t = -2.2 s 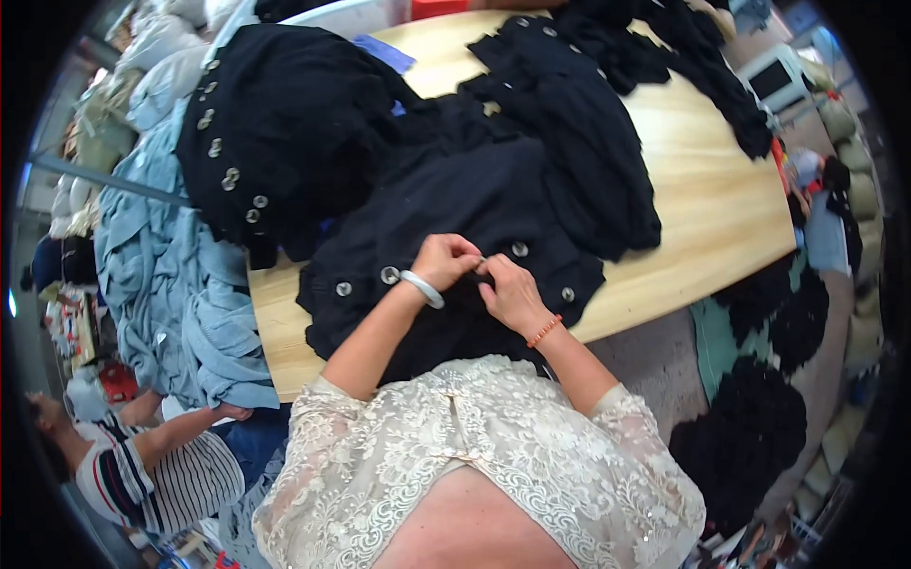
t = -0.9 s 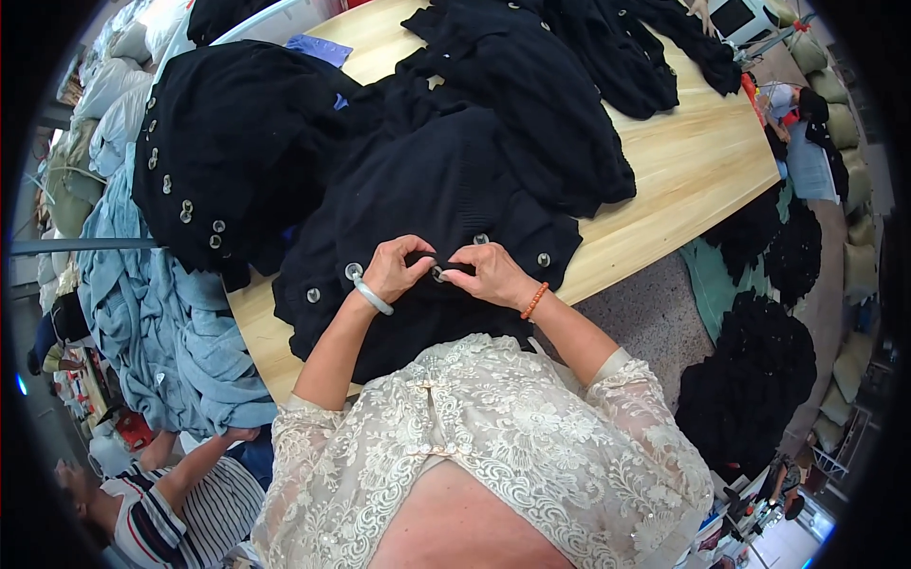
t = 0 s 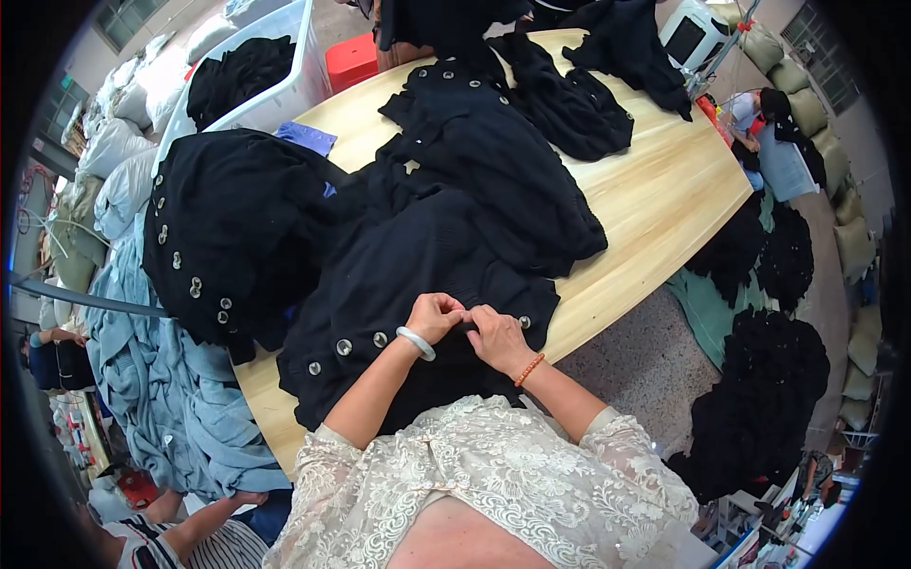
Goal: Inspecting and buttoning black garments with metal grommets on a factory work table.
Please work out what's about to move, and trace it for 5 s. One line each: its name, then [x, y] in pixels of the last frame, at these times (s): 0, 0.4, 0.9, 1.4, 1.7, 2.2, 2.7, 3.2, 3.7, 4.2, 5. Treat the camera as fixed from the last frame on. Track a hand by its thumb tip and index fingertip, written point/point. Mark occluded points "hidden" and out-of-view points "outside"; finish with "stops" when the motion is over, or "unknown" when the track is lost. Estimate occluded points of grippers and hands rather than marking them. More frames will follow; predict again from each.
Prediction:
black buttoned cardigan: [413, 292] [409, 295] [404, 302] [404, 306] [403, 308] [556, 336] [511, 307] [348, 193] hidden hidden hidden
black buttoned cardigan: hidden hidden hidden hidden hidden [319, 352] [319, 352] [319, 352] [319, 352] [337, 359] [325, 354]
left hand: [465, 314]/[460, 313] [462, 324]/[462, 314] [452, 328]/[457, 321] [407, 353]/[397, 318] [416, 372]/[412, 338] [490, 409]/[451, 287] [513, 382]/[528, 347] [274, 103]/[288, 99] [339, 339]/[333, 324] [336, 397]/[335, 384] [357, 401]/[326, 384]
right hand: [469, 332]/[471, 316] [468, 332]/[470, 310] [483, 325]/[473, 319] [549, 288]/[532, 272] [525, 277]/[523, 230] [522, 311]/[506, 266] [533, 284]/[523, 253] [490, 241]/[486, 219] [480, 330]/[474, 302] [493, 342]/[474, 331] [476, 271]/[471, 264]

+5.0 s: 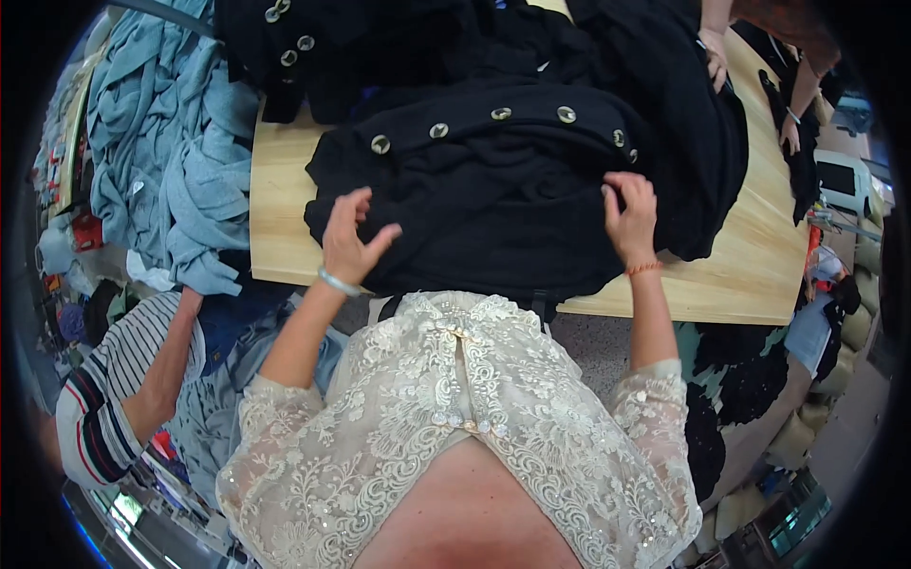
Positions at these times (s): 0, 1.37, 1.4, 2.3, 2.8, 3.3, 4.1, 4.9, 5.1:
black buttoned cardigan: [477, 185] [568, 211] [570, 211] [543, 181] [530, 155] [489, 192] [474, 193] [433, 229] [430, 222]
left hand: [395, 231]/[371, 194] [402, 267]/[394, 258] [399, 262]/[395, 257] [381, 150]/[359, 124] [373, 170]/[364, 173] [401, 239]/[394, 226] [424, 210]/[418, 192] [441, 206]/[440, 207] [439, 227]/[442, 214]
right hand: [608, 191]/[610, 181] [419, 286]/[425, 269] [416, 292]/[421, 269] [632, 175]/[647, 150] [648, 208]/[655, 202] [540, 228]/[541, 207] [449, 252]/[451, 238] [446, 232]/[446, 203] [445, 234]/[445, 207]

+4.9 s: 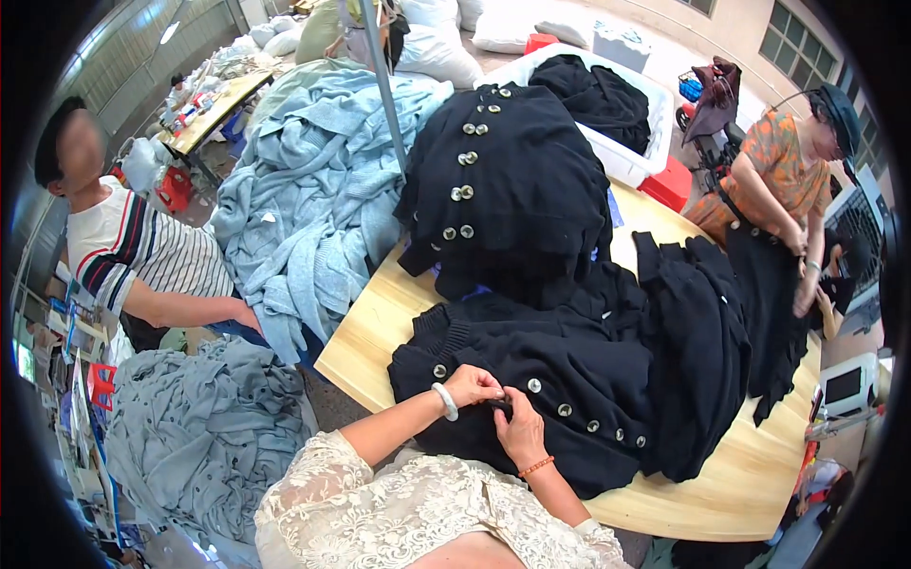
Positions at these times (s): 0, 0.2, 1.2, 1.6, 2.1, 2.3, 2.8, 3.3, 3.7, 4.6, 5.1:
black buttoned cardigan: [527, 387] [523, 385] [534, 398] [537, 392] [556, 395] [556, 396] [550, 394] [540, 396] [533, 389] [521, 393] [545, 396]
left hand: [502, 392]/[500, 392] [496, 404]/[501, 397] [468, 384]/[482, 366] [488, 415]/[497, 410] [511, 403]/[511, 399] [510, 401]/[510, 399] [498, 405]/[506, 400] [496, 406]/[499, 399] [533, 424]/[542, 419] [527, 427]/[537, 425] [516, 425]/[519, 418]
right hand: [499, 410]/[509, 389] [498, 411]/[507, 392] [510, 425]/[512, 420] [507, 428]/[511, 422] [502, 426]/[511, 416] [507, 422]/[524, 406] [509, 420]/[516, 411] [513, 430]/[517, 428] [528, 441]/[532, 434] [541, 440]/[545, 427] [525, 447]/[530, 442]

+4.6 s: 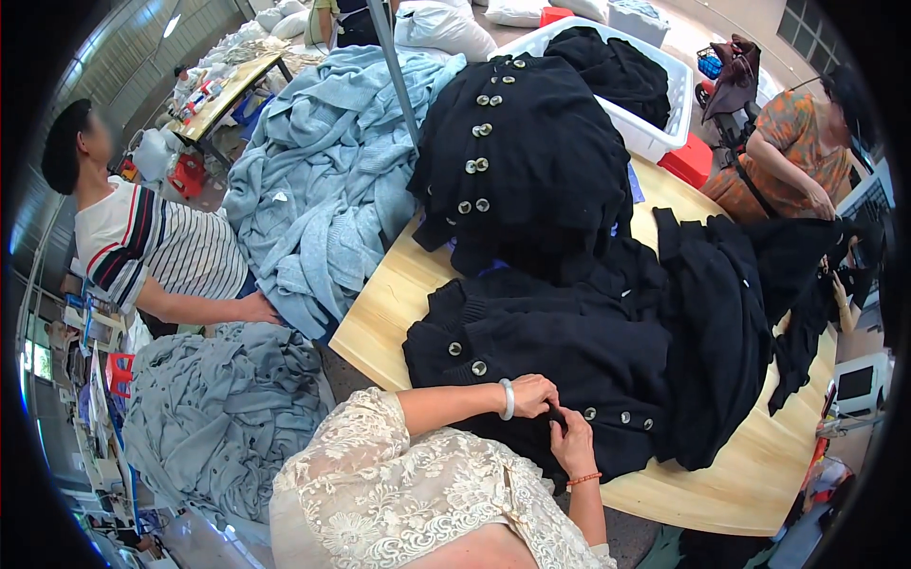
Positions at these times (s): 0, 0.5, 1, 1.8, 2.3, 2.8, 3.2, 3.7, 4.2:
black buttoned cardigan: [538, 373] [562, 376] [570, 378] [555, 366] [560, 377] [576, 385] [580, 387] [579, 376] [559, 368]
left hand: [543, 409]/[553, 406] [531, 406]/[535, 399] [569, 419]/[574, 417] [559, 426]/[567, 420] [554, 417]/[559, 415] [574, 433]/[586, 433] [585, 436]/[582, 433] [572, 438]/[579, 437] [576, 436]/[578, 433]
right hand: [557, 423]/[561, 409] [540, 429]/[546, 424] [554, 437]/[562, 434] [565, 438]/[576, 426] [560, 438]/[561, 431] [567, 448]/[571, 448] [569, 451]/[582, 446] [573, 451]/[580, 439] [578, 452]/[583, 448]

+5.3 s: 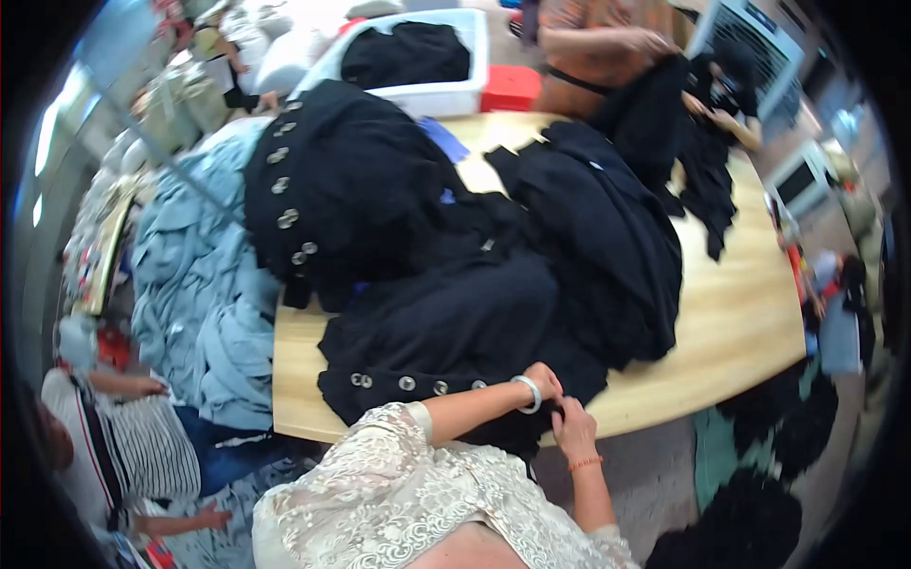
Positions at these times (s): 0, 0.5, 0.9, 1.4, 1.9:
black buttoned cardigan: [463, 341] [454, 351] [454, 354] [452, 349] [440, 362]
left hand: [558, 398]/[555, 394] [562, 393]/[561, 390] [559, 407]/[561, 401] [545, 400]/[549, 396] [542, 410]/[542, 394]

